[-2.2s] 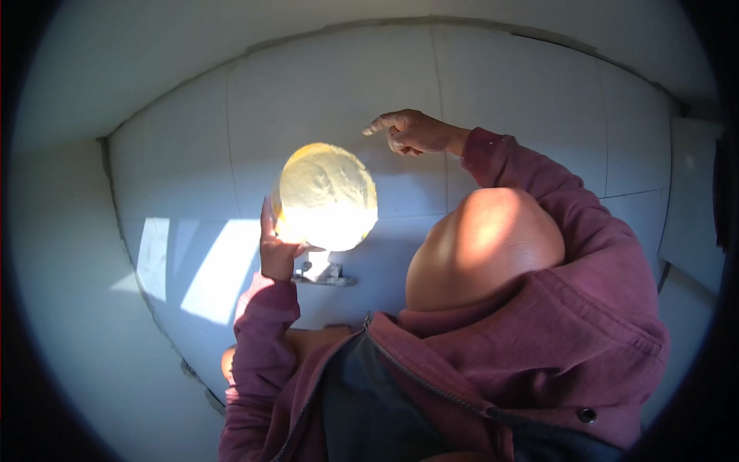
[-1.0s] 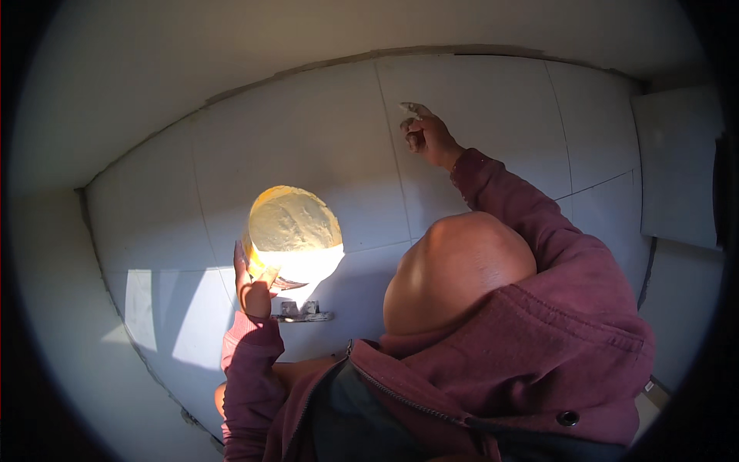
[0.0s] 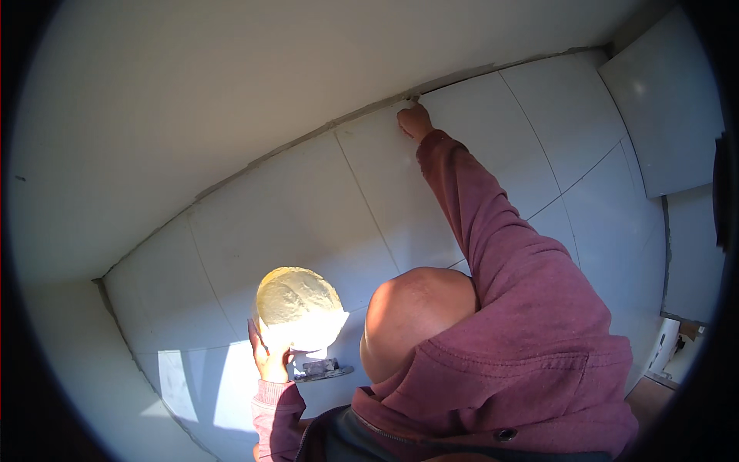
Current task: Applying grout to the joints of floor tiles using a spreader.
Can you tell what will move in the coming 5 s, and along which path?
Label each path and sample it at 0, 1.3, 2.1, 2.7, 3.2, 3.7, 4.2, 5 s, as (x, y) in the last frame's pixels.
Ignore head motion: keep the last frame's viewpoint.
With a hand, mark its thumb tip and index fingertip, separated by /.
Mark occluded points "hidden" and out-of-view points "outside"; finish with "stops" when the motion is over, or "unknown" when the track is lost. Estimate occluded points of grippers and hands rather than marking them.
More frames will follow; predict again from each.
left hand: (284, 340)/(249, 317) (288, 339)/(252, 320) (286, 338)/(251, 318) (278, 340)/(257, 317) (295, 348)/(258, 323) (299, 340)/(258, 317) (295, 335)/(257, 310) (291, 333)/(260, 315)
right hand: (401, 118)/(406, 106) (412, 114)/(416, 102) (378, 129)/(380, 111) (350, 193)/(331, 183) (329, 307)/(305, 301) (335, 317)/(318, 319) (348, 312)/(331, 316) (345, 320)/(345, 325)

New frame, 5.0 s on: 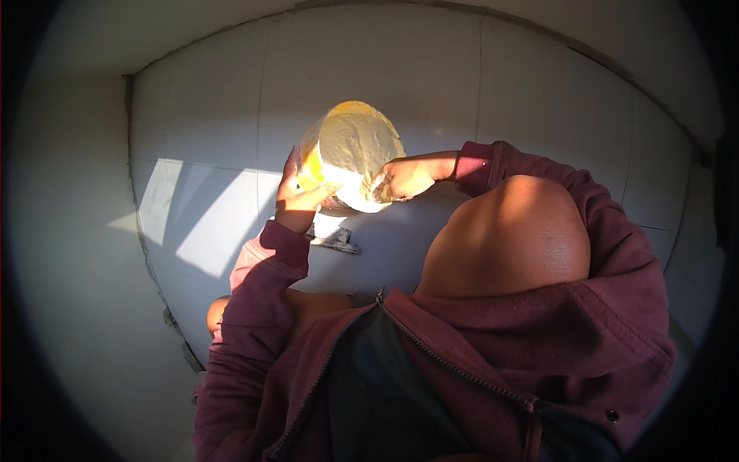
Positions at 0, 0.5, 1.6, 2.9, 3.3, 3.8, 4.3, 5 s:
left hand: (339, 181)/(308, 146) (334, 180)/(307, 145) (313, 182)/(287, 149) (309, 178)/(287, 147) (309, 186)/(285, 148) (310, 188)/(287, 148) (311, 182)/(290, 145) (306, 176)/(290, 154)
right hand: (394, 197)/(389, 202) (407, 207)/(394, 214) (579, 71)/(576, 65) (548, 56)/(548, 51) (564, 67)/(565, 54) (569, 69)/(572, 71) (557, 66)/(558, 56) (475, 47)/(477, 29)

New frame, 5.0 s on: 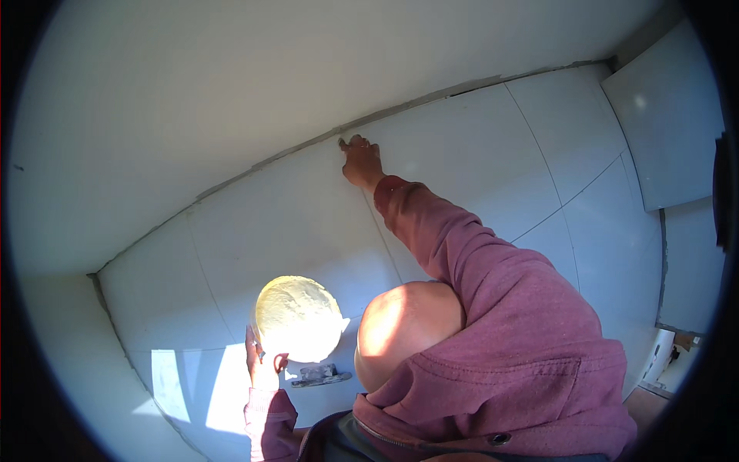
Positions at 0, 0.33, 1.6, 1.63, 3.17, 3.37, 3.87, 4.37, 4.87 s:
left hand: (270, 342)/(252, 327) (285, 355)/(254, 332) (276, 343)/(257, 332) (275, 342)/(256, 331) (283, 339)/(258, 327) (281, 338)/(259, 324) (269, 343)/(253, 326) stops
right hand: (351, 162)/(346, 143) (414, 107)/(427, 103) (377, 285)/(345, 294) (382, 282)/(352, 292) (354, 296)/(329, 291) (359, 309)/(339, 312) (455, 119)/(453, 109) (455, 112)/(456, 103) (447, 118)/(446, 105)

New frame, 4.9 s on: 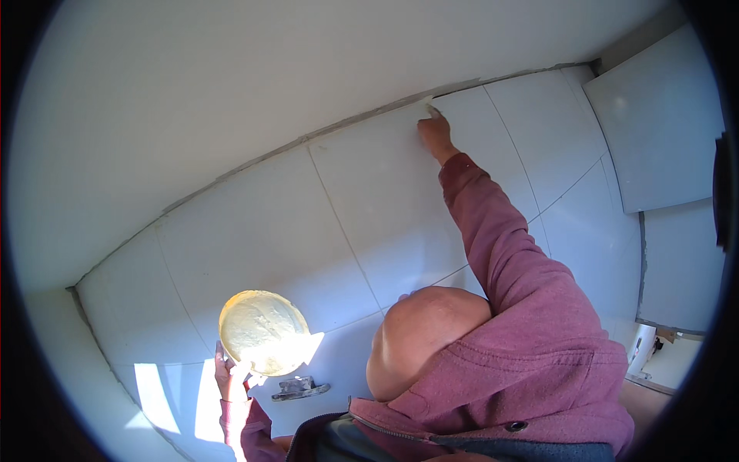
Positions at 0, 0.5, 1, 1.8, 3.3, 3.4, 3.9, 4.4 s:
right hand: (420, 122)/(420, 108) (419, 114)/(423, 101) (443, 116)/(442, 112) (434, 115)/(431, 119) (402, 130)/(399, 125) (408, 128)/(408, 126) (415, 119)/(415, 126) (387, 136)/(391, 130)

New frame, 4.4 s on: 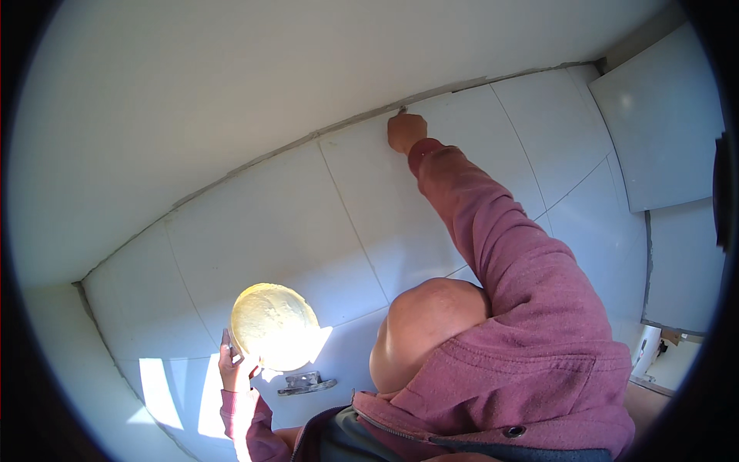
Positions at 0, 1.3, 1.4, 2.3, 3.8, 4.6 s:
left hand: (253, 355)/(225, 331) (247, 357)/(225, 331) (247, 356)/(224, 330) (271, 350)/(234, 328) (263, 345)/(241, 329) (263, 353)/(240, 336)
right hand: (398, 132)/(401, 127) (457, 108)/(460, 91) (438, 114)/(442, 101) (348, 318)/(316, 315) (355, 313)/(324, 319) (544, 181)/(552, 176)

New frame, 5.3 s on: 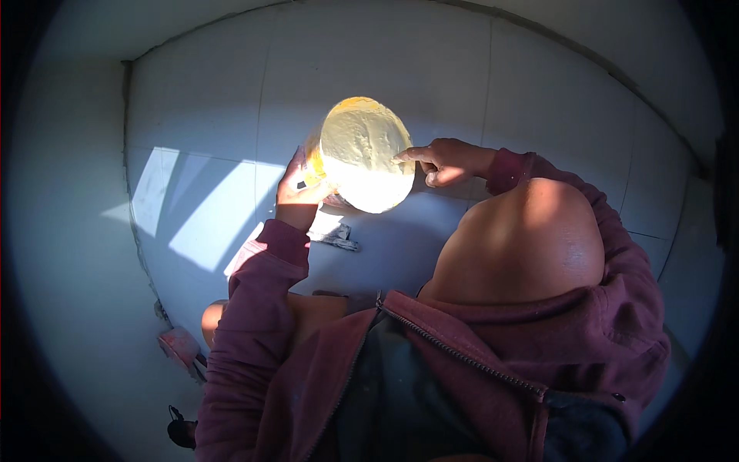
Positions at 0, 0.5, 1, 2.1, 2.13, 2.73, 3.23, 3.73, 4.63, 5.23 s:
yellow tub of grout: (361, 155) (359, 155) (360, 155) (297, 177) (296, 179) hidden hidden hidden hidden hidden
left hand: (333, 180)/(307, 144) (339, 178)/(308, 144) (339, 176)/(310, 143) (258, 170)/(265, 163) (256, 170)/(264, 164) unknown
right hand: (435, 180)/(402, 158) (430, 214)/(396, 190) (428, 214)/(398, 201) (600, 93)/(611, 94) (601, 93)/(611, 93) (594, 92)/(606, 88) (601, 103)/(605, 91) (618, 110)/(623, 103) (612, 106)/(613, 99) (590, 108)/(596, 87)

